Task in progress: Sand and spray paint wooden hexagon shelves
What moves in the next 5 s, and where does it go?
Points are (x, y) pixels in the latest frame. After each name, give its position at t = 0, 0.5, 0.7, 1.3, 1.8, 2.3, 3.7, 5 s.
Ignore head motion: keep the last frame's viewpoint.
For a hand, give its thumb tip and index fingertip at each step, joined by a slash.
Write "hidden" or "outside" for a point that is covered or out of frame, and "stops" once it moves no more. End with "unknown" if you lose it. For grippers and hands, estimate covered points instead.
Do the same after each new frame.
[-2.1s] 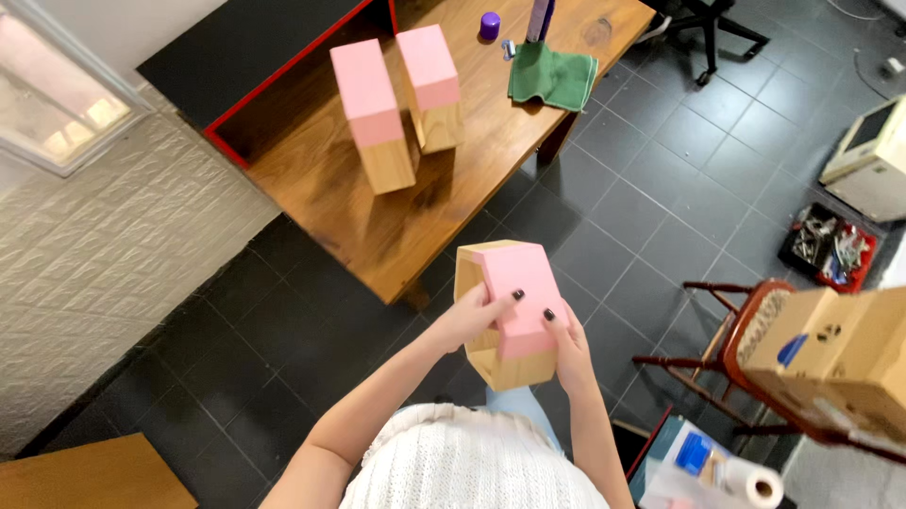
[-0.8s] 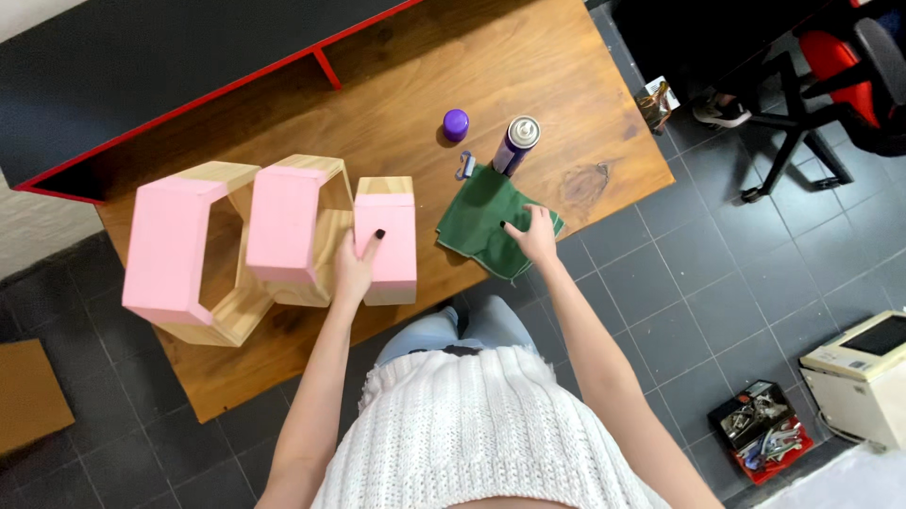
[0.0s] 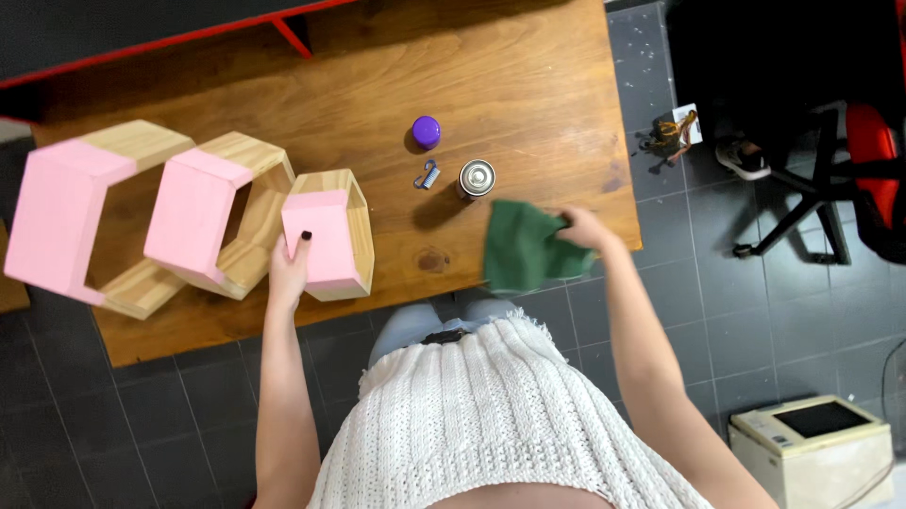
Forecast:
small pink and wood hexagon shelf: (328, 236) (340, 231) (341, 231) (342, 232) (342, 232) (342, 232) (381, 228) (371, 230)
folded green cloth: (531, 247) (586, 204) stops
purple spray can: (476, 180) (476, 180) (481, 182) (552, 110) (562, 102) stops
purple spray can cap: (425, 131) (425, 131) (425, 131) (425, 131) (451, 131) (504, 116) stops
small blue brush: (428, 175) (428, 175) (428, 175) (428, 175) (428, 175) (428, 175) (363, 219) (436, 167)
left hand: (309, 232)/(298, 221) (325, 222)/(310, 213) (329, 219)/(312, 211) (435, 186)/(427, 167) (461, 145)/(440, 116) (521, 151)/(501, 110) (323, 220)/(351, 230) (316, 201)/(341, 215)
right hand: (556, 236)/(553, 217) (510, 208)/(523, 148) (469, 205)/(477, 155) (532, 124)/(561, 92) (540, 148)/(584, 110) (503, 213)/(508, 198) (383, 234)/(371, 227) (451, 181)/(439, 176)

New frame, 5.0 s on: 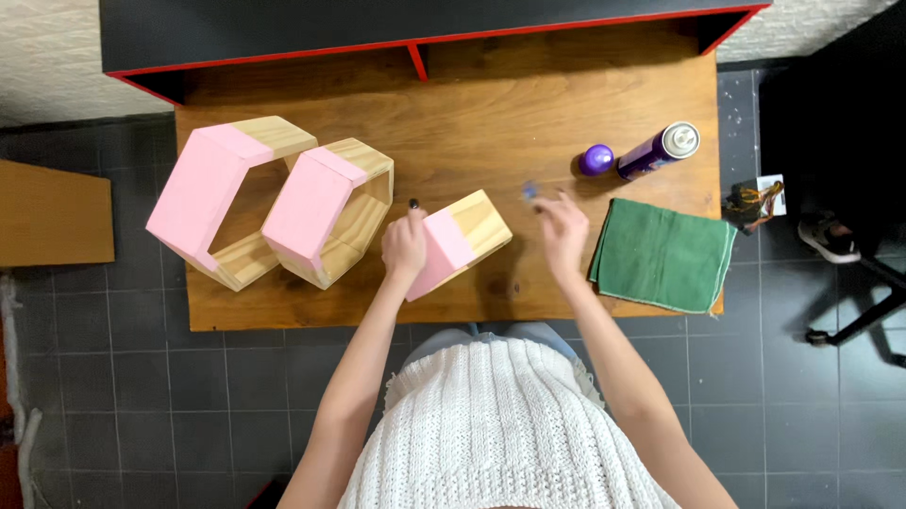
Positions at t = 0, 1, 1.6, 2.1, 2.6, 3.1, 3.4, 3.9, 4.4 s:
small blue brush: (531, 194) (504, 204) (501, 212) (516, 201) (482, 224) (467, 233) (489, 210) (447, 256) (485, 215)
left hand: (414, 207)/(430, 224) (416, 236)/(421, 257) (421, 237)/(424, 254) (457, 210)/(452, 234) (433, 226)/(429, 255) (401, 235)/(416, 253) (404, 239)/(421, 252) (394, 246)/(414, 252) (416, 236)/(418, 230)
right hand: (539, 210)/(530, 203) (518, 221)/(510, 209) (514, 226)/(508, 215) (523, 211)/(519, 201) (493, 230)/(486, 228) (477, 252)/(466, 244) (503, 228)/(495, 218) (472, 268)/(451, 263) (506, 230)/(494, 226)

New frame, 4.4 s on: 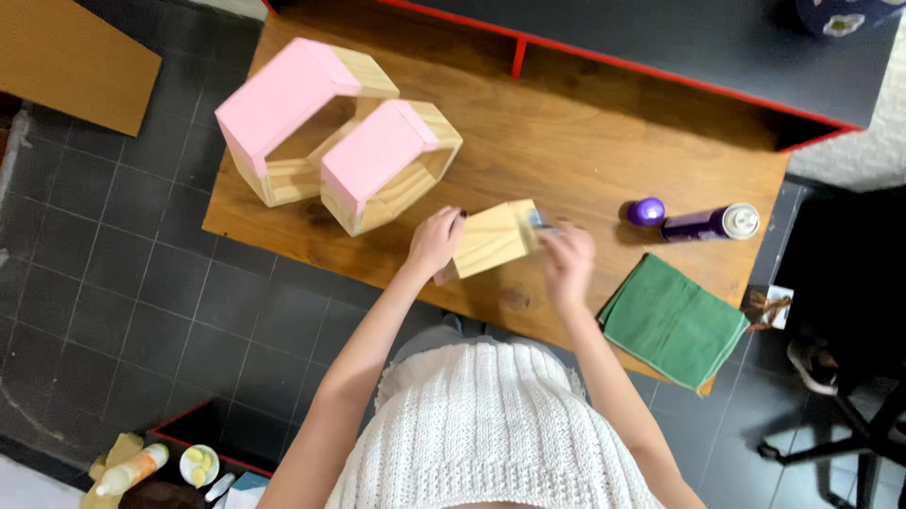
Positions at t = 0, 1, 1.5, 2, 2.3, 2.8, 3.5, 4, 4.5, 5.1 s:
small pink and wood hexagon shelf: (490, 240) (498, 239) (499, 238) (501, 239) (501, 239) (483, 238) (510, 236) stops
small blue brush: (535, 222) (526, 221) (536, 205) (551, 222) (549, 231) (563, 234) (593, 248) (582, 233) (561, 233) (528, 221)
left hand: (461, 217)/(463, 213) (477, 210)/(468, 227) (476, 210)/(468, 229) (477, 210)/(466, 230) (474, 212)/(466, 231) (532, 211)/(512, 205) (504, 219)/(492, 217) (497, 216)/(489, 218) stops
right hand: (547, 243)/(539, 235) (535, 241)/(528, 230) (541, 224)/(536, 211) (556, 234)/(555, 224) (555, 246)/(553, 235) (570, 253)/(565, 242) (599, 265)/(599, 253) (576, 246)/(586, 239) (564, 242)/(571, 238) (534, 228)/(541, 220)

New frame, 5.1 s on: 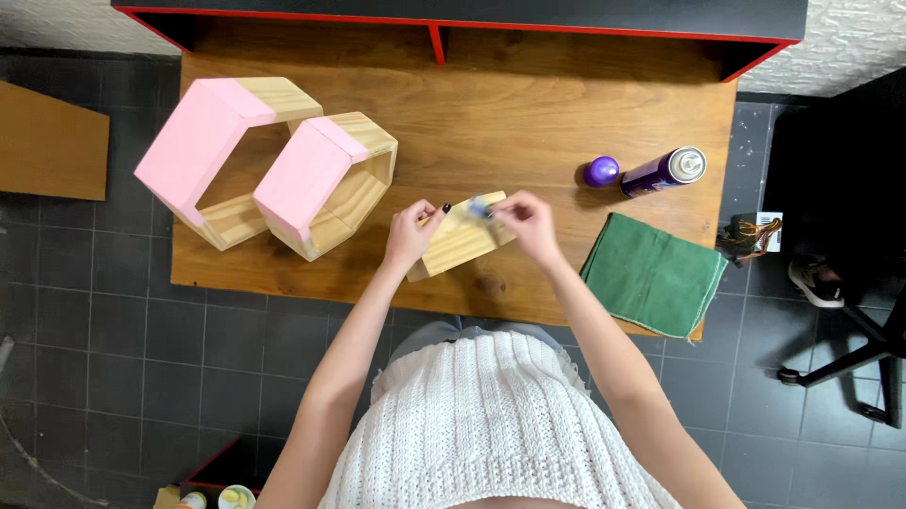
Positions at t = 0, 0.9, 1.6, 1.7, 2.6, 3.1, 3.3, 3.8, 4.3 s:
small pink and wood hexagon shelf: (463, 235) (463, 236) (461, 231) (456, 232) (446, 242) (448, 242) (465, 229) (519, 204) (530, 206)
small blue brush: (480, 209) (488, 194) (539, 224) (562, 220) (500, 204) (534, 213) (563, 224) (586, 245) (599, 226)
left hand: (443, 214)/(436, 219) (443, 215)/(435, 220) (475, 196)/(470, 205) (446, 194)/(446, 202) (386, 213)/(390, 232) (389, 215)/(398, 225) (413, 204)/(419, 211) (473, 191)/(474, 211) (485, 198)/(488, 213)
right hand: (487, 215)/(492, 205) (494, 204)/(497, 194) (546, 234)/(549, 226) (570, 230)/(574, 223) (516, 215)/(517, 208) (544, 224)/(549, 216) (568, 230)/(576, 225) (590, 251)/(598, 246) (602, 232)/(609, 228)

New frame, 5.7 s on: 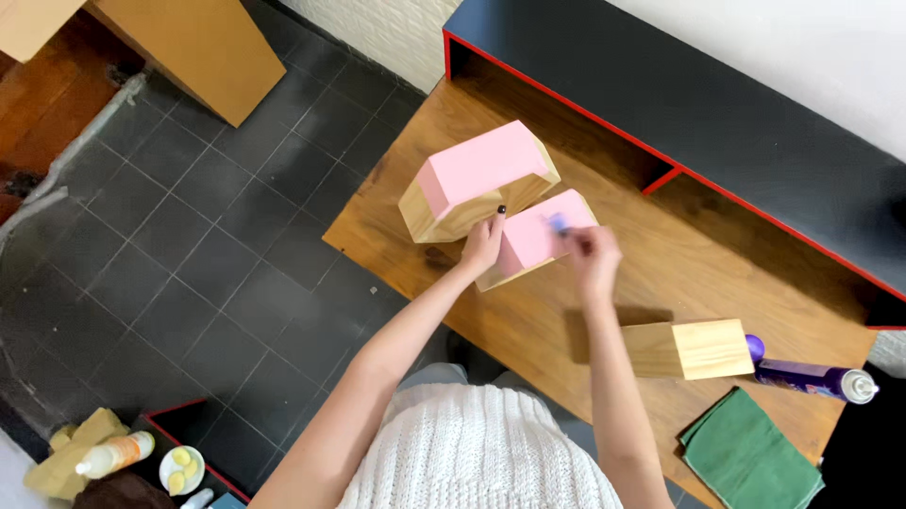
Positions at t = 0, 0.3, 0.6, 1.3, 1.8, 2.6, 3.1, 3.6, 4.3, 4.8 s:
medium pink and wood hexagon shelf: (538, 239) (535, 242) (521, 253) (526, 249) (532, 250) (531, 251) (529, 252) (525, 252) (532, 252) (553, 259)
small blue brush: (559, 225) (519, 243) (586, 229) (507, 239) (493, 243) (584, 212) (548, 226) (545, 210) (609, 252) (631, 283)
left hand: (503, 213)/(505, 233) (495, 215)/(504, 225) (480, 225)/(494, 235) (480, 222)/(498, 238) (476, 227)/(492, 241) (478, 227)/(490, 247) (475, 230)/(488, 247) (477, 230)/(489, 248) (515, 214)/(510, 221) (561, 220)/(546, 240)
right hand: (570, 238)/(572, 235) (526, 257)/(531, 254) (592, 245)/(595, 243) (516, 255)/(517, 246) (505, 259)/(505, 252) (590, 225)/(593, 227) (558, 241)/(557, 233) (559, 226)/(555, 226) (613, 266)/(619, 263) (634, 292)/(644, 292)

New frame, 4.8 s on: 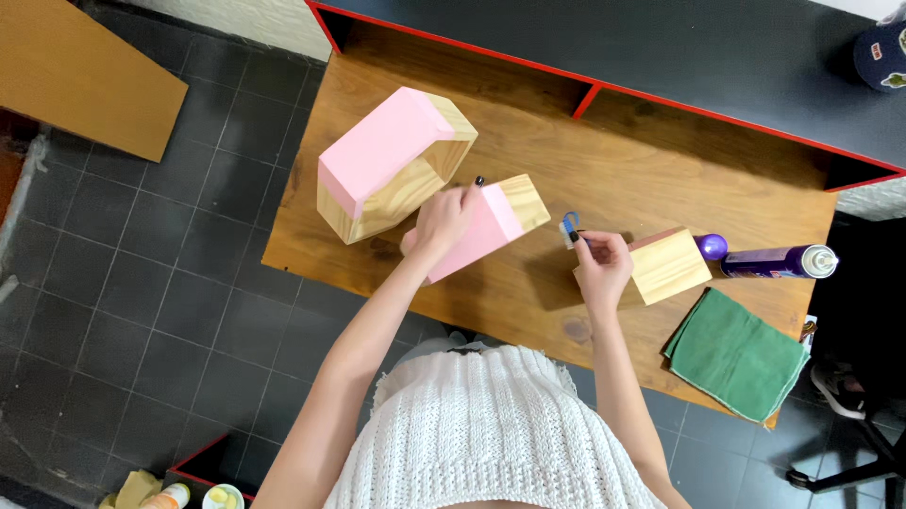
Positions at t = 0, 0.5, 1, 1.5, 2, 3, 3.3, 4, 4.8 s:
medium pink and wood hexagon shelf: (481, 228) (475, 242) (469, 243) (469, 243) (468, 243) (470, 245) (470, 244) (481, 240) (478, 243)
small blue brush: (569, 228) (455, 246) (468, 233) (453, 228) (472, 218) (551, 206) (551, 234) (513, 234) (487, 233)
left hand: (477, 186)/(472, 209) (420, 227)/(427, 253) (409, 233)/(421, 256) (409, 234)/(423, 256) (409, 235)/(423, 255) (408, 229)/(425, 234) (478, 205)/(471, 194) (445, 216)/(451, 233) (417, 226)/(431, 244)
right hand: (575, 236)/(584, 233) (466, 259)/(468, 254) (485, 244)/(487, 245) (467, 235)/(466, 234) (486, 229)/(485, 229) (559, 221)/(562, 217) (559, 245)/(564, 241) (521, 245)/(527, 240) (497, 246)/(497, 243)

